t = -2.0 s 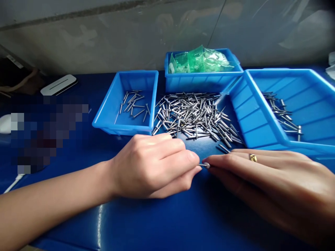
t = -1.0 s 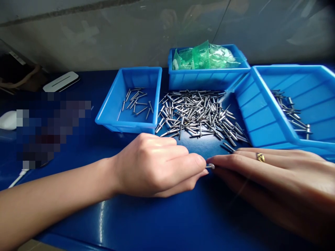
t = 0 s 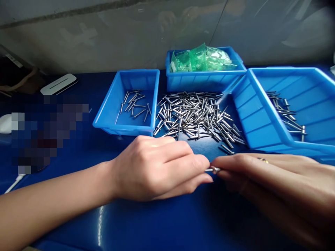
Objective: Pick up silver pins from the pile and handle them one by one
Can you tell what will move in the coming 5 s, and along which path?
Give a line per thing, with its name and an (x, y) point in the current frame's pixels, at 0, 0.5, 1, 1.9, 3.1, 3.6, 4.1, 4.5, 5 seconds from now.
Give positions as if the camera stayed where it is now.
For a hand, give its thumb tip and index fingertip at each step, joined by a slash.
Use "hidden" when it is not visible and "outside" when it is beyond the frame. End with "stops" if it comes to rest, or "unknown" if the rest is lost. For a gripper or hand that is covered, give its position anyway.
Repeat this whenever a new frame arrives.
silver pin with collar: (215, 170) (207, 195) (202, 166) (207, 170) (208, 163) (214, 163) (214, 164) (213, 163) (211, 160)
left hand: (211, 173)/(201, 167) (203, 168)/(201, 181) (200, 161)/(180, 170) (200, 167)/(178, 176) (206, 165)/(191, 166) (196, 163)/(183, 172) (205, 162)/(195, 163) (200, 165)/(201, 164) (192, 157)/(182, 169)
right hand: (224, 174)/(219, 192) (200, 192)/(199, 182) (218, 171)/(214, 185) (231, 170)/(211, 172) (213, 174)/(211, 176) (220, 173)/(219, 173) (226, 170)/(230, 191) (221, 173)/(218, 177) (236, 167)/(214, 155)

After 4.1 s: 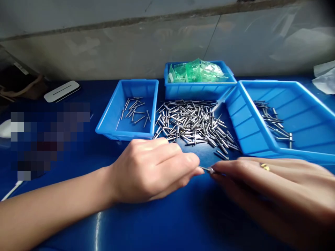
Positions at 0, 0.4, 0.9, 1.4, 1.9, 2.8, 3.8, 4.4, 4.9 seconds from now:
silver pin with collar: (210, 170) (210, 169) (207, 167) (206, 172) (194, 209) (210, 178) (202, 170) (205, 178) (198, 204)
left hand: (201, 168)/(193, 169) (197, 171)/(198, 170) (189, 163)/(180, 175) (201, 173)/(200, 170) (198, 186)/(195, 194) (206, 187)/(200, 180) (194, 168)/(177, 177) (203, 176)/(196, 176) (194, 181)/(192, 195)
right hand: (221, 176)/(226, 196) (218, 179)/(215, 183) (230, 173)/(210, 162) (222, 172)/(216, 195) (197, 209)/(201, 188) (202, 193)/(204, 184) (220, 173)/(214, 189) (227, 175)/(226, 205) (212, 180)/(207, 193)

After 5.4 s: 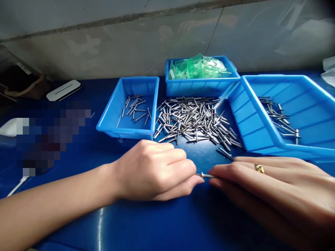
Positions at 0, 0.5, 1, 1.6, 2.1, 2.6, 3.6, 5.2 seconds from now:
silver pin with collar: (204, 175) (205, 170) (207, 169) (207, 168) (207, 166) (206, 168) (204, 172) (207, 189)
left hand: (200, 171)/(180, 177) (189, 165)/(176, 180) (195, 164)/(176, 180) (196, 162)/(176, 177) (197, 164)/(176, 176) (204, 175)/(201, 182) (199, 170)/(193, 174) (195, 172)/(180, 190)
right hand: (223, 174)/(219, 197) (219, 210)/(224, 192) (225, 172)/(222, 190) (225, 174)/(233, 198) (225, 171)/(227, 191) (212, 182)/(215, 201) (219, 171)/(217, 194) (204, 166)/(209, 194)

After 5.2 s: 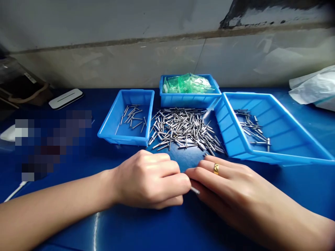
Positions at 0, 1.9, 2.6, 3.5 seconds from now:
silver pin with collar: (194, 190) (196, 178) (198, 166) (199, 173)
left hand: (183, 174)/(172, 191) (193, 182)/(188, 182) (185, 161)/(176, 172) (179, 164)/(169, 175)
right hand: (192, 170)/(198, 196) (209, 173)/(204, 200) (213, 172)/(203, 185) (214, 177)/(208, 191)

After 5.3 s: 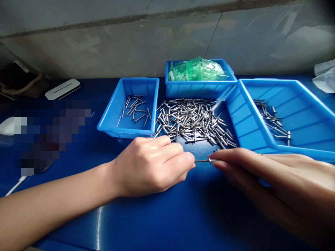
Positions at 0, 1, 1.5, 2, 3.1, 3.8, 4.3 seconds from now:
silver pin with collar: (208, 160) (204, 168) (202, 166) (201, 165) (204, 184) (198, 170) (201, 165)
left hand: (188, 157)/(182, 164) (185, 154)/(182, 165) (171, 151)/(174, 152) (184, 166)/(182, 164) (203, 168)/(202, 177) (195, 161)/(178, 171) (191, 158)/(180, 169)
right hand: (220, 166)/(214, 181) (203, 177)/(203, 196) unknown

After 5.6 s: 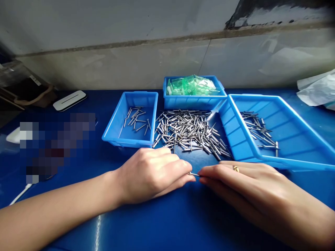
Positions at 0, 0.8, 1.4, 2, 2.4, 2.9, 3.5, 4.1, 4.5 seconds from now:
silver pin with collar: (193, 174) (195, 169) (198, 191) (194, 175) (199, 171) (200, 170) (202, 180) (204, 191) (194, 177)
left hand: (194, 172)/(184, 174) (190, 166)/(175, 175) (194, 184)/(201, 186) (195, 172)/(182, 176) (189, 166)/(177, 178) (192, 168)/(175, 180) (196, 182)/(195, 187) (191, 183)/(182, 189) (192, 174)/(179, 179)
right hand: (209, 173)/(209, 196) (209, 166)/(212, 187) (205, 174)/(207, 195) (210, 174)/(213, 197) (212, 169)/(214, 188) (211, 169)/(213, 190) (205, 180)/(217, 209) (206, 180)/(210, 206) (216, 174)/(218, 198)

